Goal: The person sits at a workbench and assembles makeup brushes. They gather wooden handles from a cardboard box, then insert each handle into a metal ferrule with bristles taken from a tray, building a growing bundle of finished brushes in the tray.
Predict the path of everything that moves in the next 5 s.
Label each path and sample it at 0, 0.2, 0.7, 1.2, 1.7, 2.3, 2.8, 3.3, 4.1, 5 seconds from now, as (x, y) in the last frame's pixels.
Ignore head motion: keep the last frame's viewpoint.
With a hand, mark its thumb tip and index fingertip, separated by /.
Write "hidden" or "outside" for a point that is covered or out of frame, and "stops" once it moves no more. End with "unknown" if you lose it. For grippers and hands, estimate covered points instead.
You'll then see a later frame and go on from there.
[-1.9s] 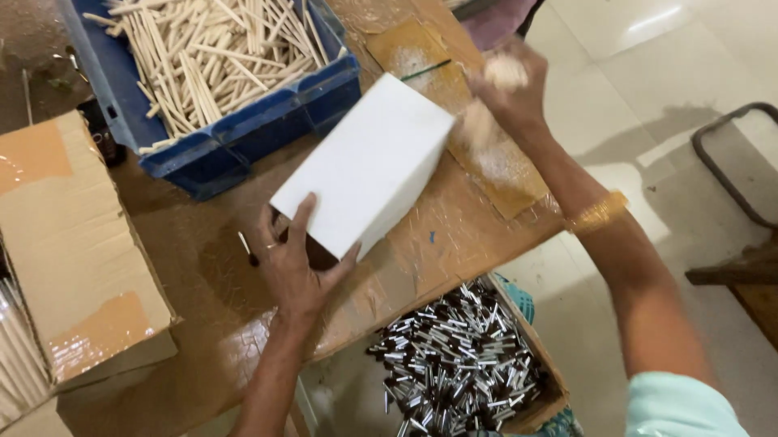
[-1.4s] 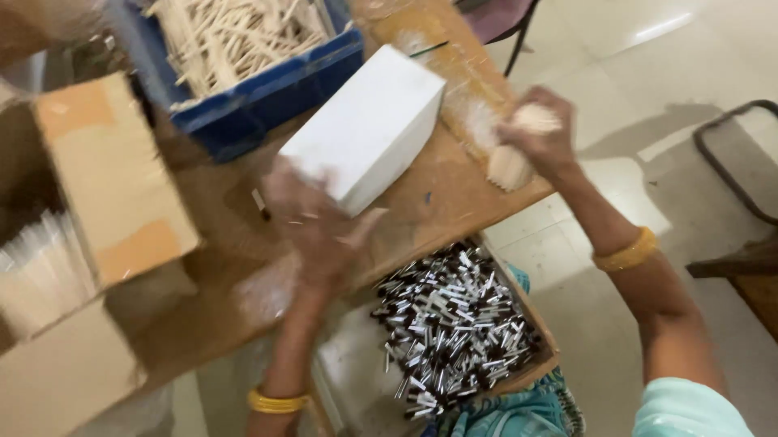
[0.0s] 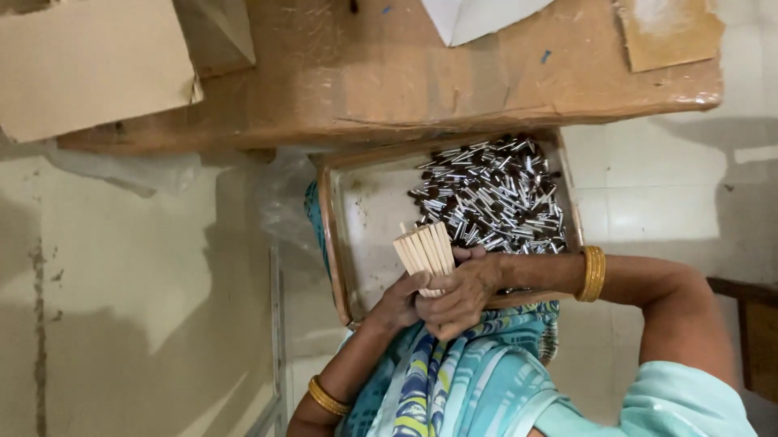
large bundle of wooden handles: (427, 259) (423, 260) (431, 310) (374, 243) (392, 242) (390, 240) (358, 240) (357, 259) (355, 257) (350, 257)
small bunch of wooden handles: hidden hidden hidden hidden hidden (432, 227) (398, 194) (359, 75) (381, 77) (381, 77)
left hand: (424, 275)/(463, 259) (439, 271)/(456, 268) (450, 340)/(445, 307) (404, 259)/(393, 239) (418, 257)/(409, 230) (417, 243)/(414, 234) (386, 243)/(377, 233) (385, 262)/(366, 248) (382, 262)/(373, 253) (373, 263)/(359, 252)
right hand: (432, 333)/(426, 326) (445, 329)/(425, 330) (438, 202)/(436, 193) (436, 176)/(446, 171) (424, 235)/(420, 206) (422, 228)/(416, 228) (392, 199)/(392, 193) (346, 109)/(348, 33) (350, 132)/(335, 101) (428, 202)/(420, 194)

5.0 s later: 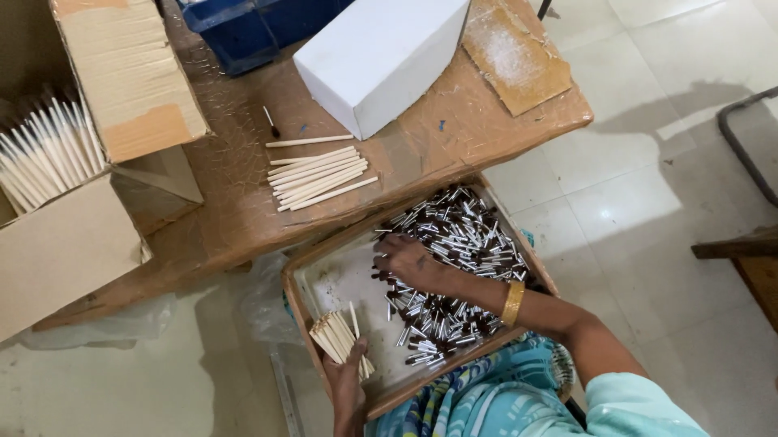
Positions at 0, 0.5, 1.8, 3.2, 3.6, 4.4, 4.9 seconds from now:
large bundle of wooden handles: (338, 340) (344, 333) (349, 352) (357, 314) (397, 339) (350, 337) (350, 326)
wooden brush handle: hidden (362, 331) (312, 331) stops
wooden brush handle: hidden hidden hidden (325, 334) (330, 324) (306, 327) (306, 327)
left hand: (361, 340)/(346, 331) (372, 329)/(371, 321) (373, 355)/(365, 350) (385, 318)/(386, 306) (399, 341)/(382, 325) (375, 339)/(370, 328) (376, 325)/(375, 315)
right hand: (395, 265)/(385, 261) (387, 251)/(384, 260) (405, 281)/(400, 273) (402, 259)/(398, 264) (390, 283)/(392, 286) (388, 256)/(394, 248) (393, 259)/(390, 262)

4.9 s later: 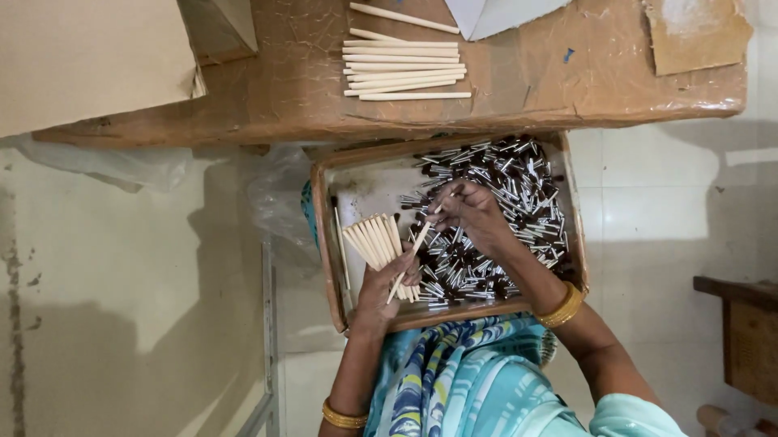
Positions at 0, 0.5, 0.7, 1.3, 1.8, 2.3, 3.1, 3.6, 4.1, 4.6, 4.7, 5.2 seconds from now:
large bundle of wooden handles: (379, 249) (404, 272) (360, 267) (360, 262) (365, 260) (373, 264) (362, 259) (368, 254) (369, 271) (359, 259) (363, 260) (375, 263)
left hand: (408, 256)/(407, 246) (406, 274)/(396, 253) (383, 266)/(378, 258) (389, 262)/(378, 261) (393, 263)/(382, 254) (397, 272)/(393, 270) (388, 269)/(384, 264) (395, 260)/(396, 253) (390, 275)/(383, 266) (389, 264)/(390, 253) (393, 265)/(394, 254) (384, 266)/(374, 251)
right hand: (449, 197)/(444, 199) (422, 219)/(413, 211) (507, 368)/(462, 367) outside outside outside (413, 206)/(422, 189) (425, 204)/(422, 208) (412, 197)/(432, 192) (410, 208)/(405, 213) (415, 209)/(411, 214) (407, 218)/(406, 208)

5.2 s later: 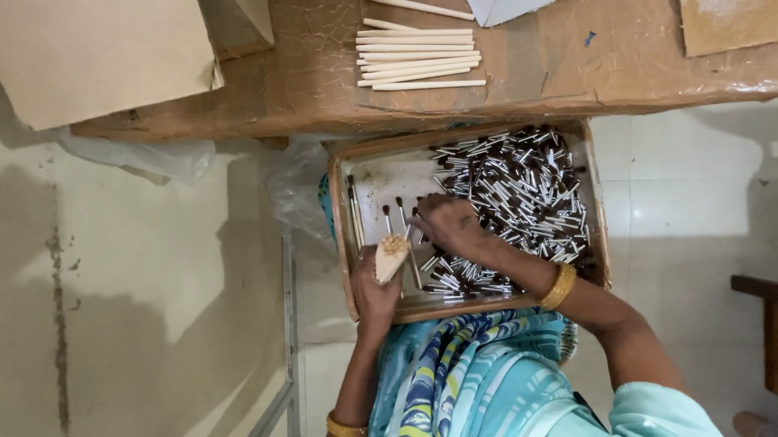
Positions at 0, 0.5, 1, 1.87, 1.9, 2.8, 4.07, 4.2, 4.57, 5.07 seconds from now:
large bundle of wooden handles: (390, 259) (372, 259) (391, 260) (388, 260) (390, 260) (383, 258) (381, 258) (381, 259) (391, 268) (369, 263)
wooden brush handle: hidden (404, 263) (418, 243) (410, 250) (410, 250) hidden hidden hidden hidden hidden
left hand: (399, 262)/(390, 247) (401, 262)/(401, 252) (414, 261)/(407, 248) (403, 271)/(396, 252) (402, 271)/(395, 252) (406, 263)/(406, 258) (410, 261)/(411, 255) (417, 260)/(409, 255) (410, 275)/(406, 266) (397, 265)/(395, 254)
right hand: (423, 215)/(423, 205) (429, 207)/(424, 209) (431, 214)/(428, 216) outside outside (440, 245)/(435, 234) (442, 203)/(439, 210) (438, 213)/(437, 215) (451, 193)/(459, 199) (439, 185)/(443, 176)

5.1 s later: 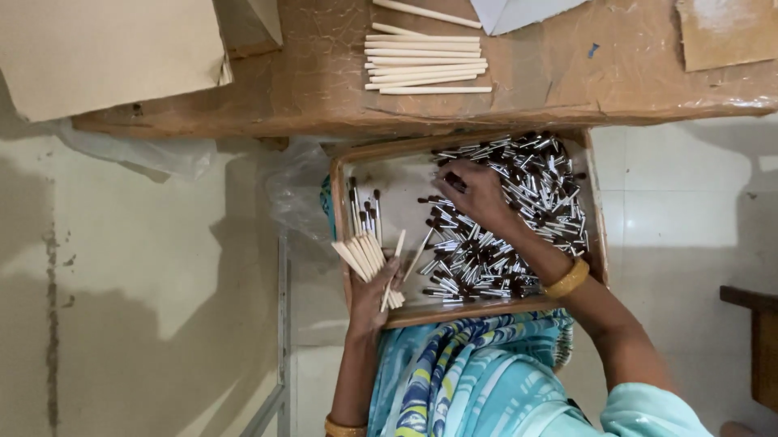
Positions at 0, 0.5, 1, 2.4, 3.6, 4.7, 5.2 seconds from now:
large bundle of wooden handles: (366, 262) (381, 255) (378, 276) (383, 271) (389, 276) (401, 267) (378, 268)
wooden brush handle: (393, 271) (418, 249) (418, 277) hidden hidden hidden hidden
left hand: (394, 264)/(392, 254) (413, 260)/(411, 252) (400, 280)/(397, 278) (405, 275)/(403, 273) (400, 282)/(395, 267) (411, 270)/(409, 256) (403, 270)/(403, 264)
right hand: (437, 185)/(442, 177) (432, 216)/(430, 219) (446, 176)/(439, 168) (450, 169)/(442, 153) (428, 197)/(424, 190) (421, 222)/(421, 225) (441, 190)/(429, 177)

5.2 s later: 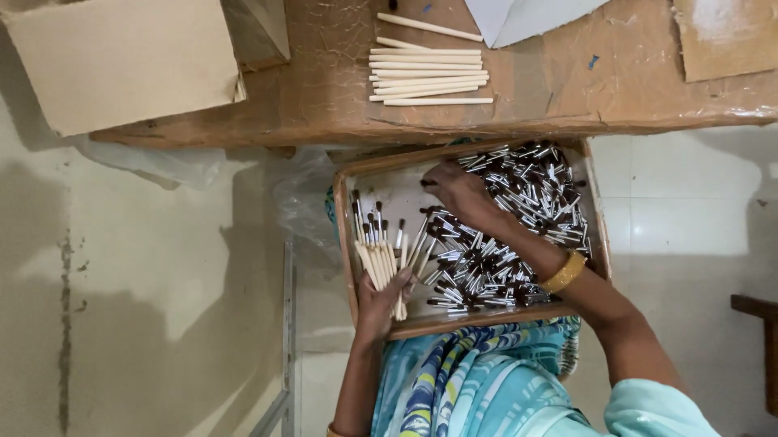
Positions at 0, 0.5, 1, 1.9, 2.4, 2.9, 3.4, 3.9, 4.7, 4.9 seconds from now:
large bundle of wooden handles: (381, 269) (388, 262) (395, 278) (395, 259) (389, 274) (384, 258) (419, 270) (387, 266) (398, 265) (404, 272)
left hand: (404, 271)/(405, 265) (418, 264)/(416, 253) (404, 281)/(399, 269) (420, 262)/(423, 251) (404, 280)/(402, 269) (410, 260)/(413, 247) (421, 273)/(419, 254) (403, 272)/(403, 269) (419, 267)/(420, 257) (410, 275)/(407, 264)
right hand: (442, 191)/(430, 179) (441, 216)/(440, 216) (453, 194)/(454, 192) (446, 210)/(443, 215) (451, 185)/(441, 177) (439, 205)/(436, 207) (434, 220)/(433, 225) (451, 178)/(445, 168) (437, 223)/(436, 228) (443, 220)/(438, 223)

